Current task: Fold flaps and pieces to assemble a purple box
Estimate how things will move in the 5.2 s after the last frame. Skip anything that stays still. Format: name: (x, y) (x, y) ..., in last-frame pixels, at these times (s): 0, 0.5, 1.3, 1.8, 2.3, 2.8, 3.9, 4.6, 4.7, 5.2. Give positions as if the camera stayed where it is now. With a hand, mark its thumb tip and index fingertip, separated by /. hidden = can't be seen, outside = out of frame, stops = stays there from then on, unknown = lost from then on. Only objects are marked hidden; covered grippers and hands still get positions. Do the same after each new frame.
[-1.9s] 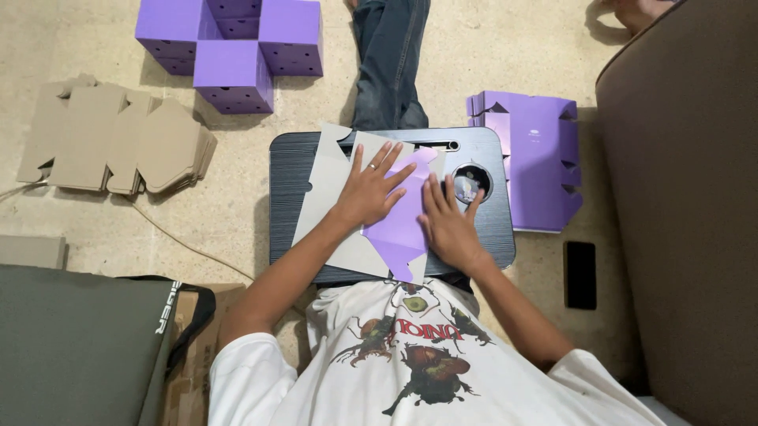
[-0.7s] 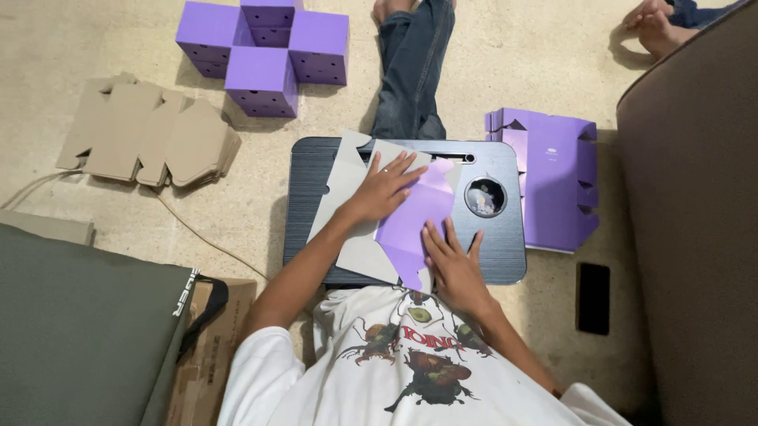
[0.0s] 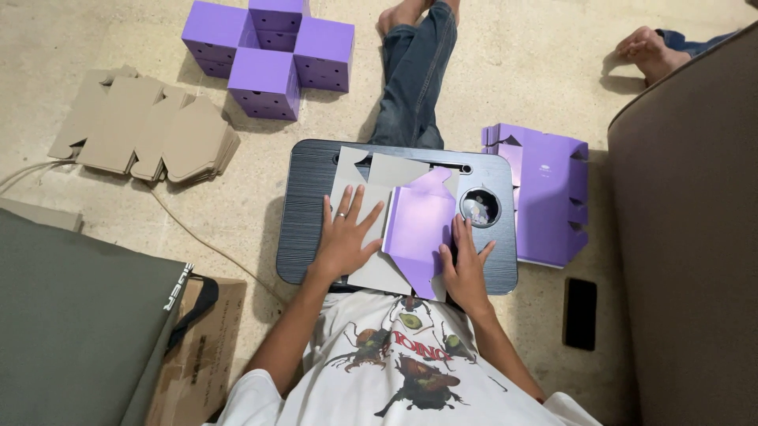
purple and grey cardboard box blank: (397, 225) (386, 223) (376, 221) (377, 222) (376, 224) (376, 223) (418, 238) (414, 249) stops
left hand: (384, 240)/(382, 205) (366, 234)/(368, 212) (404, 262)/(404, 223) (407, 266)/(408, 228) (410, 265)/(407, 228) (411, 262)/(407, 224) (398, 238)/(381, 189) (404, 248)/(389, 201) (405, 244)/(387, 204) (392, 243)/(385, 231)
right hand: (442, 246)/(457, 214) (399, 255)/(399, 223) (408, 278)/(396, 246) (424, 287)/(410, 264) (426, 245)/(415, 227) (423, 231)/(414, 203) (395, 306)/(377, 284) (435, 244)/(450, 224) (437, 245)/(449, 224) (468, 245)/(456, 238)

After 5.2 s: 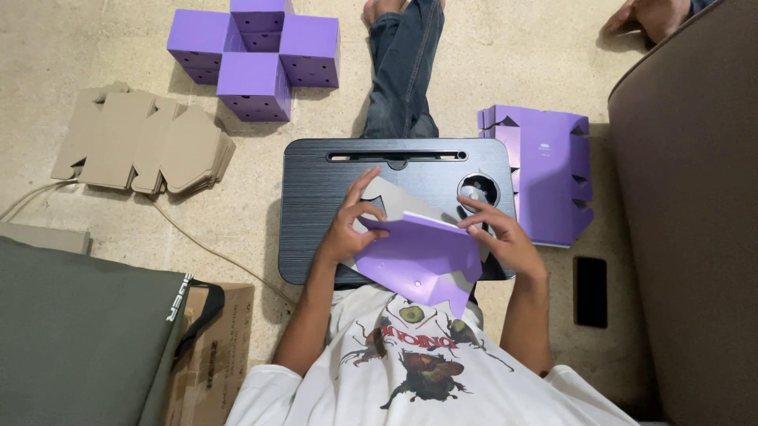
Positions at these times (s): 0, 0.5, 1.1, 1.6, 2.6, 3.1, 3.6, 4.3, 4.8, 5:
purple and grey cardboard box blank: (417, 243) (432, 239) (416, 218) (378, 216) (356, 213) stops
left hand: (392, 234)/(384, 222) (390, 246)/(384, 253) (340, 198)/(339, 203) (396, 236)/(402, 214) (418, 248)/(413, 209) (415, 245)/(412, 211) (418, 252)/(411, 212) (418, 252)/(411, 212) (405, 235)/(408, 204) (386, 228)/(394, 190)
right hand: (469, 230)/(457, 224) (454, 235)/(471, 200) (479, 220)/(498, 203) (433, 229)/(449, 216) (413, 256)/(414, 221) (415, 243)/(417, 205) (417, 210)/(427, 180) (416, 204)/(429, 149) (422, 169)/(432, 152) (430, 166)/(432, 155)

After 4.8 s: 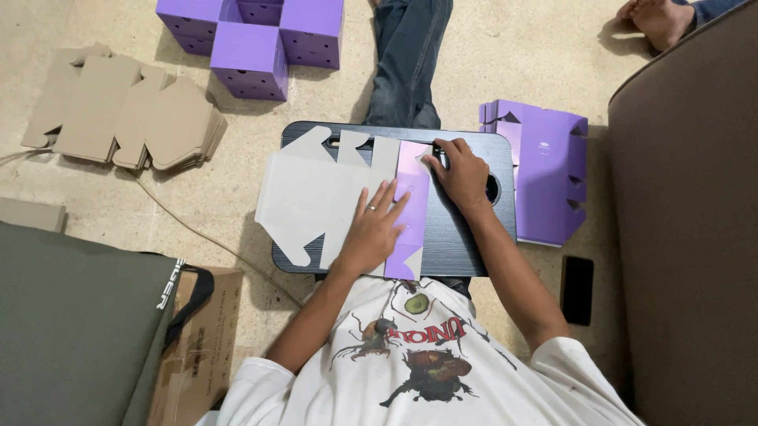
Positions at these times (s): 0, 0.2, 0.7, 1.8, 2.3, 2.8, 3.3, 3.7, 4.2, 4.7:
purple and grey cardboard box blank: (351, 202) (352, 203) (355, 206) (382, 176) (408, 156) (413, 142) stops
left hand: (405, 225)/(410, 193) (387, 217)/(397, 179) (442, 224)/(417, 196) (455, 249)/(448, 208) (405, 247)/(433, 220) (423, 225)/(419, 210) (420, 222)/(411, 182) (423, 220)/(426, 195) stops
right hand: (425, 158)/(435, 142) (432, 155)/(436, 144) (435, 162)/(437, 151) (450, 152)/(452, 142) (475, 144)/(486, 122) (456, 154)/(469, 134) (419, 168)/(411, 154) (438, 219)/(446, 197) (436, 216)/(435, 198) (439, 233)/(432, 218)

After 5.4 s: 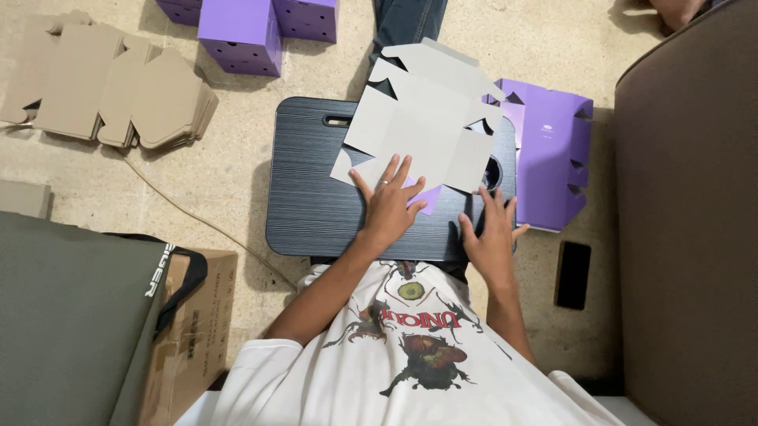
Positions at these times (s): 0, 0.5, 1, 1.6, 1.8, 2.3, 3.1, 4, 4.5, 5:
purple and grey cardboard box blank: (423, 128) (431, 139) (428, 138) (429, 137) (430, 137) (427, 138) (419, 149) (392, 160) stops
left hand: (426, 203)/(426, 182) (412, 220)/(424, 178) (410, 219)/(425, 188) (424, 224)/(426, 190) (424, 224)/(426, 189) (417, 220)/(424, 190) (414, 194)/(420, 173) (416, 227)/(423, 205) (416, 221)/(425, 200) (416, 220)/(424, 201)
right hand: (461, 216)/(478, 189) (441, 218)/(468, 180) (425, 224)/(446, 179) (432, 188)/(459, 140) (427, 188)/(460, 134) (409, 239)/(444, 175) (392, 242)/(404, 197) (451, 216)/(429, 213) (424, 223)/(415, 232) (429, 203)/(432, 219)

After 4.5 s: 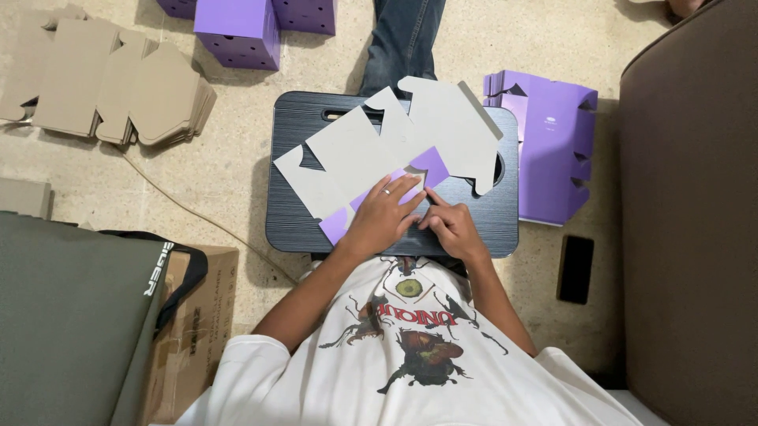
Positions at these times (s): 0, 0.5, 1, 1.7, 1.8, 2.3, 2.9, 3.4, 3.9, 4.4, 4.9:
purple and grey cardboard box blank: (391, 155) (391, 155) (391, 158) (380, 156) (378, 156) (374, 158) (358, 174) (360, 175) (343, 147) (344, 136) (343, 131)
left hand: (417, 217)/(426, 195) (417, 216)/(425, 196) (419, 213)/(425, 194) (432, 205)/(442, 174) (436, 200)/(450, 185) (443, 210)/(438, 171) (417, 230)/(419, 193) (422, 225)/(421, 194) (400, 202)/(399, 186) (395, 203)/(405, 184) (426, 208)/(408, 183)
right hand: (425, 219)/(416, 228) (429, 198)/(433, 214) (429, 192)/(430, 210) (435, 214)/(438, 229) (461, 205)/(460, 224) (502, 195)/(469, 206) (432, 215)/(416, 224) (439, 187)/(443, 209) (416, 215)/(417, 244) (416, 235)/(430, 259) (437, 216)/(434, 243)

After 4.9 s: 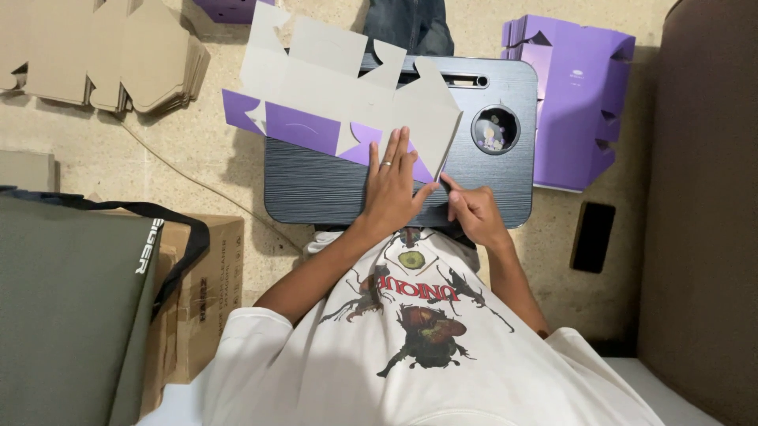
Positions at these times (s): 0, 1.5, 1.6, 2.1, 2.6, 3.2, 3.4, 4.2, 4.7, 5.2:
purple and grey cardboard box blank: (345, 97) (369, 72) (391, 69) (444, 83) (447, 83) (448, 84) (451, 84) (452, 79) (453, 82) (433, 118)
left hand: (437, 183)/(417, 155) (422, 187)/(415, 157) (409, 185)/(412, 158) (415, 180)/(393, 152) (413, 182)/(396, 146) (409, 179)/(401, 141) (426, 182)/(402, 138) (424, 193)/(427, 152) (421, 195)/(422, 155) (375, 190)/(377, 157)
right hand: (447, 192)/(445, 221) (452, 154)/(464, 181) (452, 165)/(460, 193) (414, 212)/(417, 237) (475, 179)/(456, 203) (455, 180)/(436, 210) (443, 186)/(430, 211) (420, 190)/(436, 207) (427, 166)/(439, 185) (386, 247)/(406, 253)

